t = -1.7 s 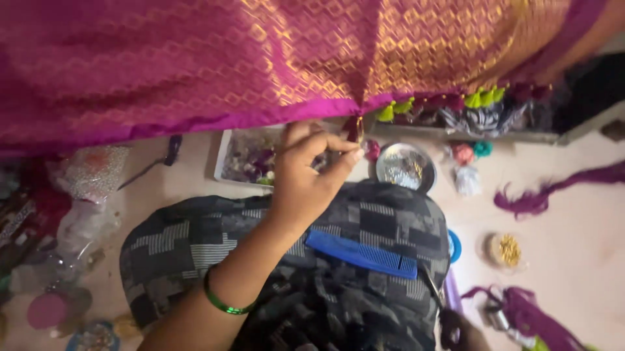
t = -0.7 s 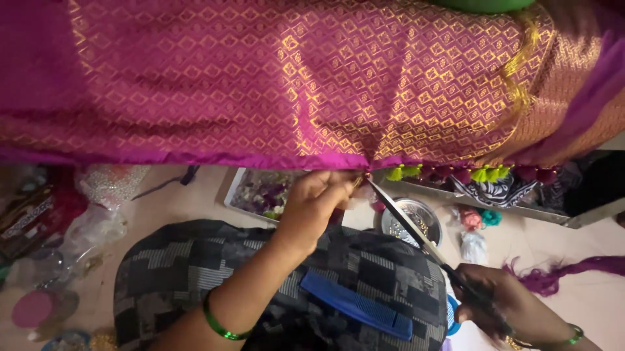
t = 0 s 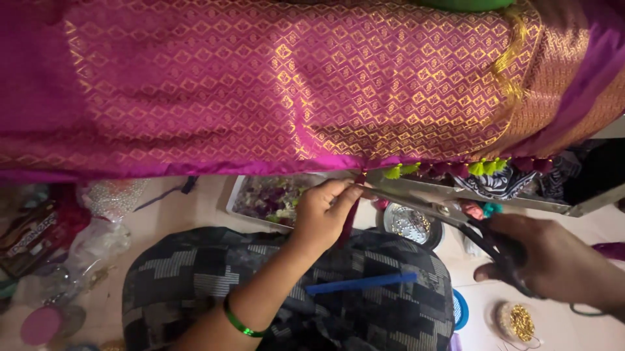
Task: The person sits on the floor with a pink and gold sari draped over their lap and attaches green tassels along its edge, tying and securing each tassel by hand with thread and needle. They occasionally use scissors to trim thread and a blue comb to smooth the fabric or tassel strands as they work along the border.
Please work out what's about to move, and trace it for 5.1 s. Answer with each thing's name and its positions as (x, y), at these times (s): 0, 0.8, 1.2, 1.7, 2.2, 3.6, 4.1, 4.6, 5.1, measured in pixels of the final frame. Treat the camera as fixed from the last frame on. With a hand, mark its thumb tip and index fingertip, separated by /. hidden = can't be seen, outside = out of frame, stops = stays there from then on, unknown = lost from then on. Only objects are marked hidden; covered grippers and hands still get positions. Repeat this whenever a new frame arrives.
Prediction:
black-handled scissors: (465, 224) (417, 276) (386, 308) stops
blue comb: (361, 284) (361, 284) (351, 264) (363, 308) stops
magenta thread bundle: (351, 214) (297, 226) (283, 198) (316, 205) (342, 231) (372, 217) (349, 236) (364, 218) (354, 213)
sewing needle: hidden (312, 248) (288, 226) hidden hidden hidden hidden hidden hidden
left hand: (358, 189)/(362, 184) (301, 204)/(308, 205) (283, 201)/(290, 200) (316, 204)/(325, 207) (331, 215)/(344, 217) (349, 175)/(359, 177) (353, 194)/(356, 185) (356, 197)/(360, 191) (368, 190)/(373, 197)
right hand: (480, 275)/(487, 237) (447, 335)/(428, 317) (363, 272)/(343, 253) (380, 298)/(370, 269) (347, 255)/(348, 242) (389, 203)/(390, 193) (378, 205)/(372, 200) (373, 206)/(370, 204) (414, 201)/(424, 196)

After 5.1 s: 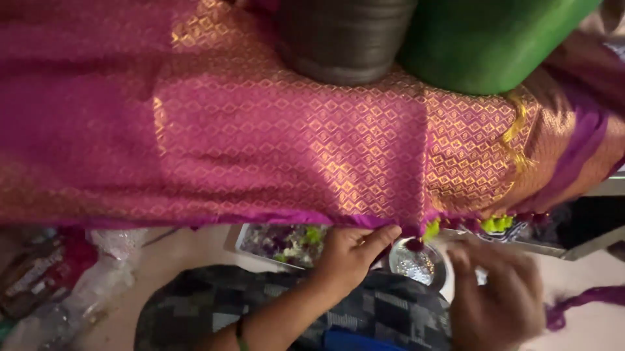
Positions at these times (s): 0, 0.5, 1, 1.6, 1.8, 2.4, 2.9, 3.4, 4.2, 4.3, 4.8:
magenta thread bundle: (383, 253) (372, 246) (378, 238) (449, 175) (464, 175) (377, 249) (374, 262) (392, 239) (388, 254) (391, 245) (408, 247)
sewing needle: hidden hidden (420, 210) (540, 138) (553, 145) hidden hidden hidden hidden hidden (434, 314)
left hand: (397, 232)/(400, 238) (381, 216)/(389, 223) (382, 213)/(394, 209) (374, 206)/(385, 206) (378, 212)/(389, 213) (386, 208)/(395, 213) (372, 234)/(377, 240) (397, 212)/(396, 224) (398, 209)/(390, 194) (399, 206)/(392, 197) (405, 212)/(402, 203)
right hand: (445, 246)/(455, 241) (412, 219)/(415, 222) (433, 205)/(437, 201) (589, 145)/(565, 151) (609, 164)/(578, 161) (404, 291)/(387, 292) (402, 222)/(386, 225) (397, 237)/(385, 235) (389, 279)/(370, 281) (394, 265)/(374, 266) (416, 255)/(395, 260)

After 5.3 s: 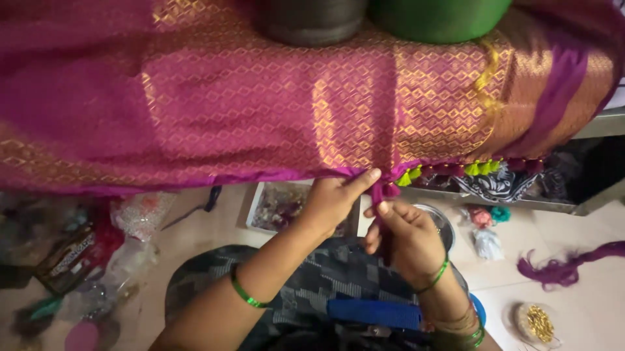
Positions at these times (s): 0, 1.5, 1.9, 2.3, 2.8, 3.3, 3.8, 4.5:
magenta thread bundle: (381, 210) (352, 203) (353, 212) (351, 205) (357, 211) (351, 207) (360, 210) (372, 213)
left hand: (372, 174)/(378, 180) (360, 173)/(361, 189) (363, 187)/(358, 183) (360, 180)/(360, 184) (359, 183)/(364, 190) (363, 183)/(371, 184) (365, 182)/(371, 182) (367, 179)/(376, 183)
right hand: (386, 206)/(370, 217) (361, 182)/(354, 180) (377, 184)/(366, 189) (370, 183)/(358, 178) (368, 190)/(354, 201) (528, 139)/(525, 136) (464, 139)/(461, 142) (398, 236)/(390, 231)

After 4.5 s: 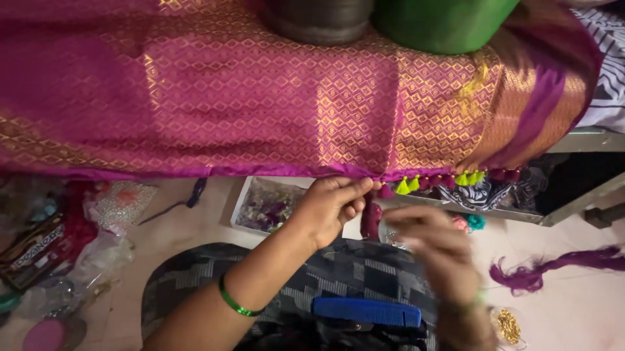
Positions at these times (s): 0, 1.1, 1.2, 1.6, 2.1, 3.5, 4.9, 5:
magenta thread bundle: (370, 216) (345, 209) (335, 220) (333, 214) (317, 186) (324, 222) (353, 193) (348, 200)
left hand: (365, 183)/(374, 187) (360, 182)/(369, 188) (361, 183)/(368, 189) (354, 180)/(360, 179) (325, 181)/(326, 173) (343, 187)/(341, 186) (356, 193)/(348, 186) (347, 185)/(343, 180)
right hand: (402, 239)/(394, 234) (374, 216)/(373, 205) (385, 205)/(383, 196) (360, 188)/(354, 180) (312, 177)/(300, 168) (341, 170)/(339, 158) (367, 181)/(360, 182) (367, 180)/(362, 181)

